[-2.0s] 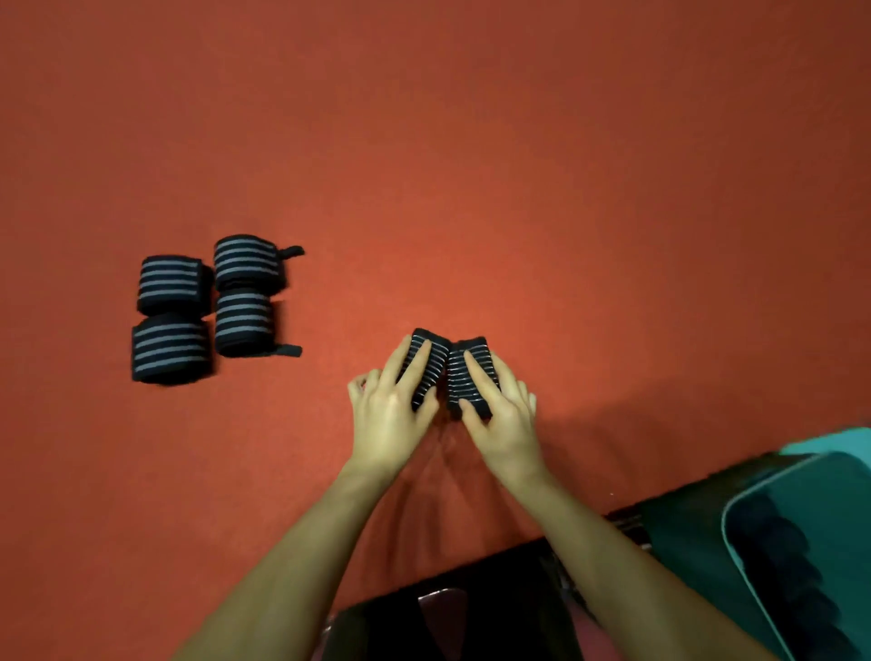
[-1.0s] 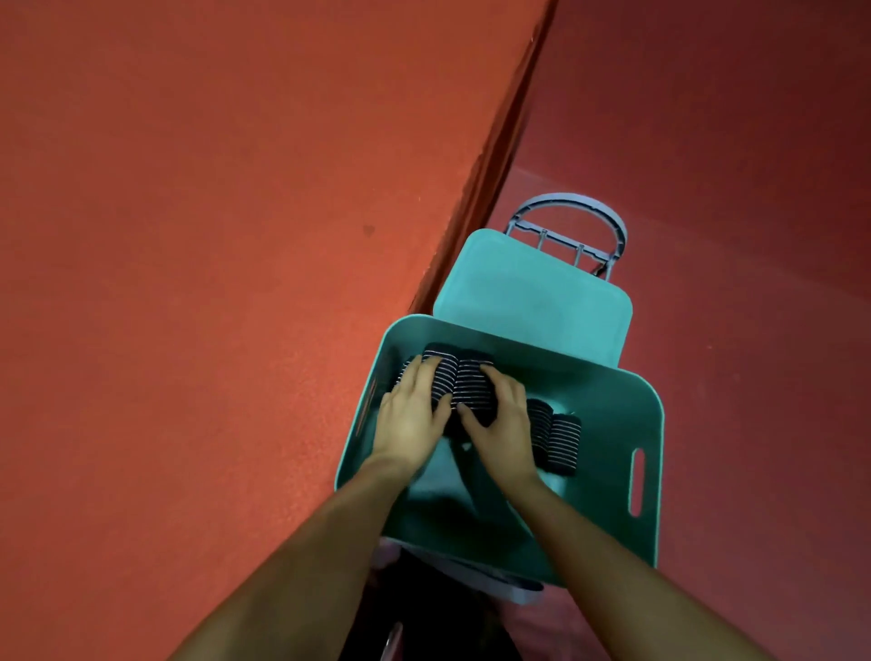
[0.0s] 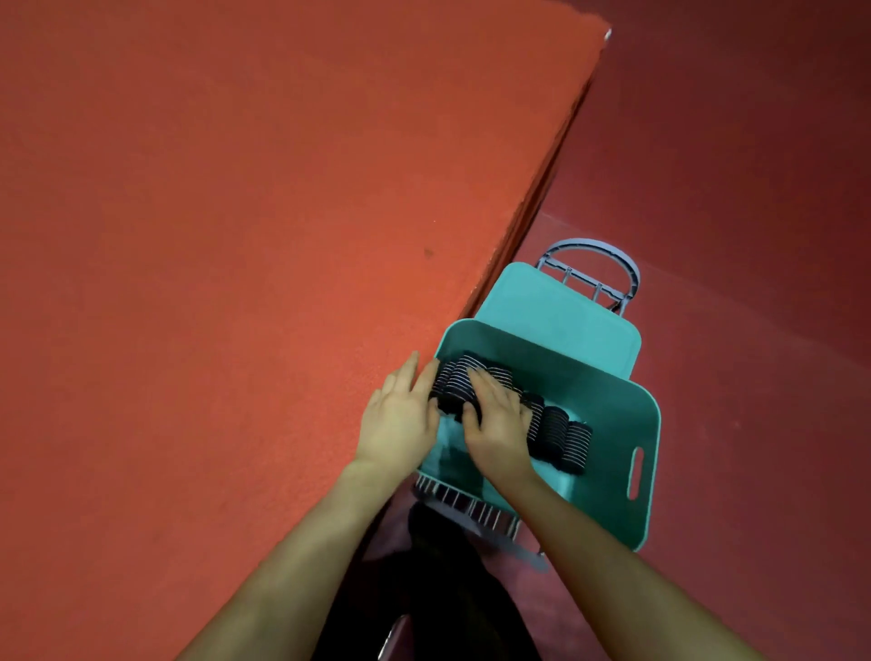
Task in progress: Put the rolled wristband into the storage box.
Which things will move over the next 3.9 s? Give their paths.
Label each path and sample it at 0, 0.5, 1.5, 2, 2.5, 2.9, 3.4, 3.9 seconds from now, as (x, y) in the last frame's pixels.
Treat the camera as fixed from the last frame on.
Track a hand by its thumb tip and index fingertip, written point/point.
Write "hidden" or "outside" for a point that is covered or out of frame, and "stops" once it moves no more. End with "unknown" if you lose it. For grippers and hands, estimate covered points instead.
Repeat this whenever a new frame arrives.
black rolled wristband with wide gray stripes: outside outside outside outside outside outside outside (440, 405)
black rolled wristband with wide gray stripes: outside outside outside outside outside outside (102, 521) (498, 420)
left hand: (430, 397)/(431, 353) (113, 527)/(83, 473) outside outside unknown
right hand: (467, 401)/(469, 364) (197, 464)/(184, 430) outside outside unknown

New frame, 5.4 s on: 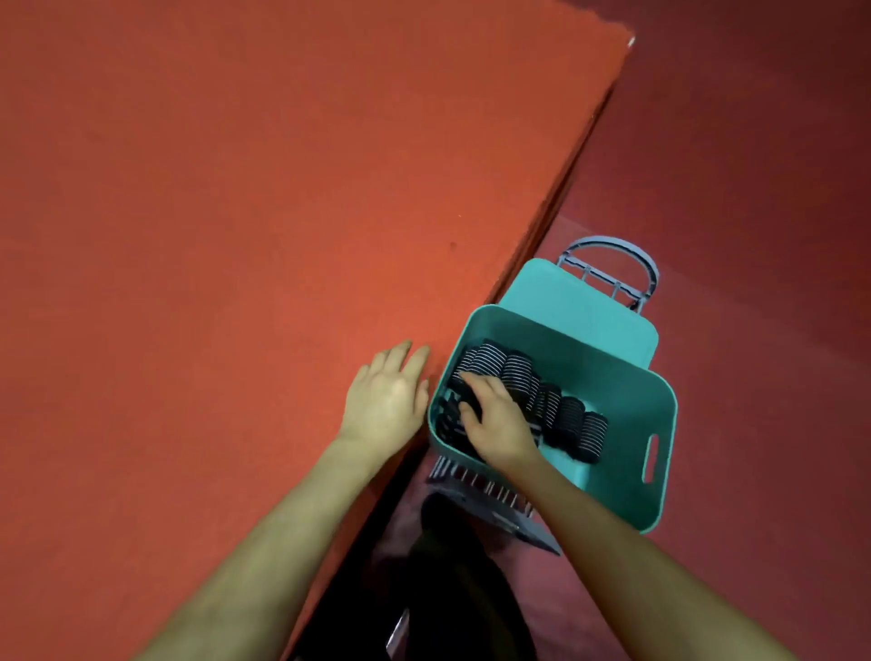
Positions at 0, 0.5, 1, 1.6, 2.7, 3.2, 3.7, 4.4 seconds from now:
black rolled wristband with wide gray stripes: outside outside outside outside outside outside outside (527, 392)
black rolled wristband with wide gray stripes: outside outside outside outside outside outside (99, 460) (570, 412)
left hand: (420, 392)/(420, 356) (64, 519)/(49, 477) outside outside outside unknown
right hand: (462, 404)/(461, 371) (149, 463)/(139, 425) outside outside outside unknown

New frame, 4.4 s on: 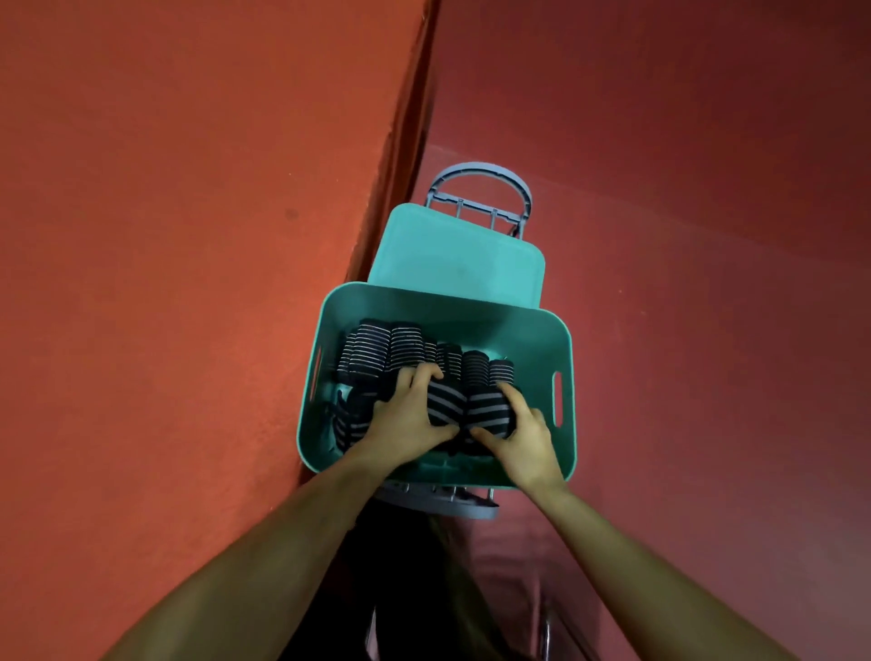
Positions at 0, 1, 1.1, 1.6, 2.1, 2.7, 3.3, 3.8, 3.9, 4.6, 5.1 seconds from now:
black rolled wristband with wide gray stripes: (440, 405) (435, 426) (436, 426) (508, 398) (508, 398) (508, 398) (508, 398) (508, 398) (508, 398) hidden hidden
black rolled wristband with wide gray stripes: (490, 413) (479, 433) (480, 434) (545, 402) (545, 402) (545, 402) (545, 402) (545, 402) hidden hidden hidden
teal plastic box lid: (459, 263) (459, 263) (459, 263) (459, 263) (459, 263) (470, 262) (497, 230) (482, 276) (472, 304) (457, 389) (459, 382)
left hand: (457, 425)/(442, 377) (464, 449)/(470, 400) (462, 440)/(466, 392) (450, 308)/(449, 269) (434, 284)/(427, 244) (438, 288)/(425, 243) (461, 234)/(440, 204) (439, 280)/(409, 245) (426, 312)/(396, 277) (403, 403)/(377, 355) (408, 396)/(386, 343)
right hand: (470, 428)/(496, 379) (479, 449)/(491, 413) (482, 444)/(489, 407) (504, 320)/(506, 292) (482, 298)/(489, 273) (484, 294)/(514, 265) (521, 258)/(546, 243) (532, 291)/(555, 273) (528, 318)/(551, 296) (521, 402)/(546, 373) (508, 385)/(554, 355)

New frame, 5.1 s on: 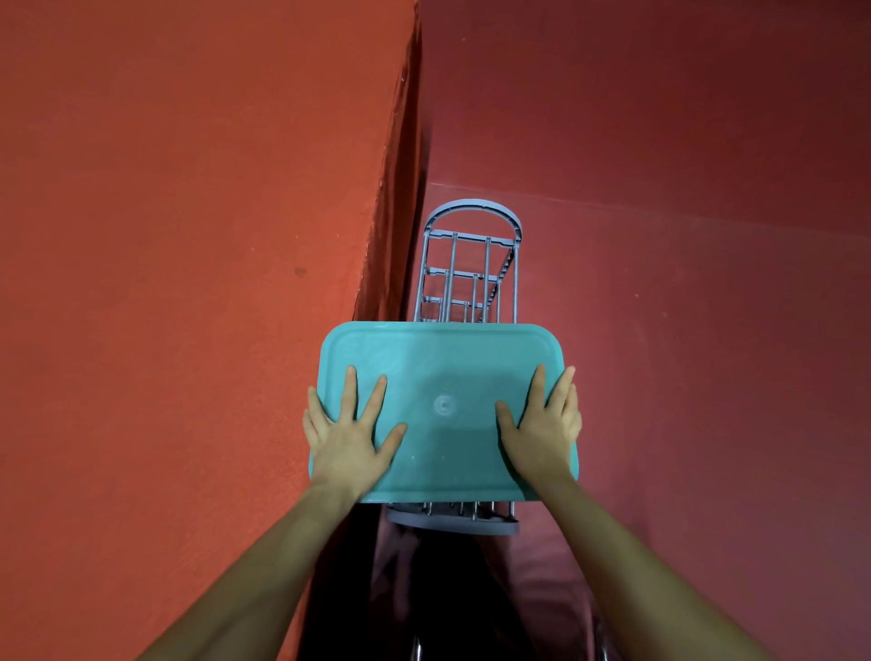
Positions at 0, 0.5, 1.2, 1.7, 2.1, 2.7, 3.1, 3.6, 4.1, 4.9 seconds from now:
teal plastic box lid: (444, 406) (445, 411) (440, 414) (440, 412) (440, 415) (436, 419) (429, 407) (414, 423) (441, 411) (445, 409)
left hand: (403, 425)/(381, 376) (403, 401)/(361, 361) (426, 374)/(401, 325) (437, 365)/(410, 323) (437, 351)/(405, 334) (394, 390)/(356, 363) (374, 383)/(338, 353) (359, 399)/(321, 368) (386, 382)/(353, 355) (388, 382)/(354, 353)
right hand: (502, 401)/(544, 366) (516, 386)/(562, 355) (502, 346)/(542, 328) (503, 344)/(530, 316) (507, 336)/(528, 334) (513, 382)/(542, 357) (500, 390)/(556, 368) (499, 388)/(530, 375) (524, 387)/(557, 368) (534, 381)/(565, 348)

